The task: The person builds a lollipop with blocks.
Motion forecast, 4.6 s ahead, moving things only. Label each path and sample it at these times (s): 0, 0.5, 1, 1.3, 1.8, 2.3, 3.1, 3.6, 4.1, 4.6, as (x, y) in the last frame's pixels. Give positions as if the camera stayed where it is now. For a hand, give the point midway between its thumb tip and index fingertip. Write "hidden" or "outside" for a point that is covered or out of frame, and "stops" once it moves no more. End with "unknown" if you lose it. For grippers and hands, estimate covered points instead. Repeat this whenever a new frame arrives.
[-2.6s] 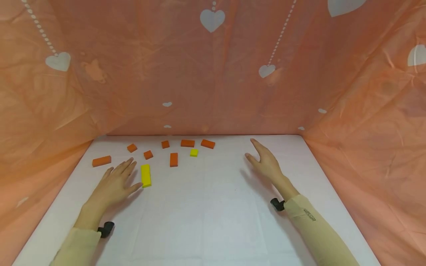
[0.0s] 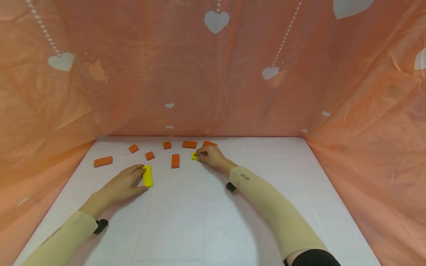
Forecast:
long yellow block: (148, 176) (156, 176) (191, 178) (211, 187) (218, 205) stops
small yellow square block: (196, 157) (201, 150) (220, 154) (225, 164) (224, 180) (218, 186) stops
left hand: (144, 180) (153, 180) (187, 182) (207, 192) (214, 208) (213, 210) (213, 210) (213, 210) (212, 205) (186, 166)
right hand: (193, 157) (200, 152) (219, 156) (223, 165) (221, 180) (217, 187) (215, 188) (215, 189) (215, 187) (216, 199)

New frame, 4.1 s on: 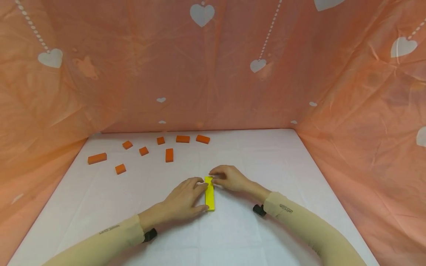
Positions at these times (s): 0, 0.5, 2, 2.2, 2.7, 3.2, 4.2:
left hand: (205, 196) (179, 160) (169, 158) stops
right hand: (208, 179) (209, 191) stops

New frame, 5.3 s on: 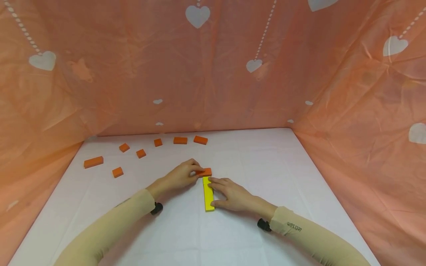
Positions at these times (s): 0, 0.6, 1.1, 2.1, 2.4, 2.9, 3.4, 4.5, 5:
small orange square block: (140, 154) (140, 154) (140, 154) (140, 154) (140, 154) (141, 153) (143, 152) (192, 160) (199, 165)
left hand: (199, 175) (202, 177) (202, 177) (170, 154) (147, 151) (137, 153) (138, 152) (188, 162) (196, 166)

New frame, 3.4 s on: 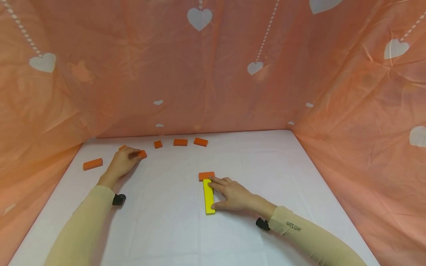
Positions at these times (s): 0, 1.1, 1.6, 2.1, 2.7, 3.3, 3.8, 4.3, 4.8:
small orange square block: (142, 154) (192, 162) (200, 167) (202, 169) stops
left hand: (138, 154) (188, 164) (196, 169) (199, 169) (199, 170) (199, 170) (199, 170) (197, 167) (169, 147)

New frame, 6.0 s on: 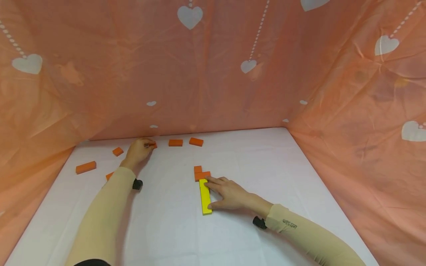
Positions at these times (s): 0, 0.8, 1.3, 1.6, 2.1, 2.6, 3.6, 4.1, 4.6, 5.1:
small orange square block: (153, 146) (170, 146) (192, 146) (201, 151) (206, 161) (207, 167) stops
left hand: (151, 145) (169, 143) (190, 146) (198, 152) (204, 162) (206, 168) (205, 167) (205, 168) (205, 168) (203, 164)

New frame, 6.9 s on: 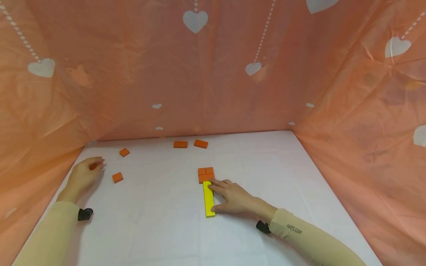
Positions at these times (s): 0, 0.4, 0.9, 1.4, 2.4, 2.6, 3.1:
long orange block: (94, 166) (95, 167) (95, 169) (105, 163) (176, 163) (186, 166) (192, 171)
left hand: (101, 162) (94, 166) (94, 168) (106, 160) (177, 162) (187, 165) (193, 171)

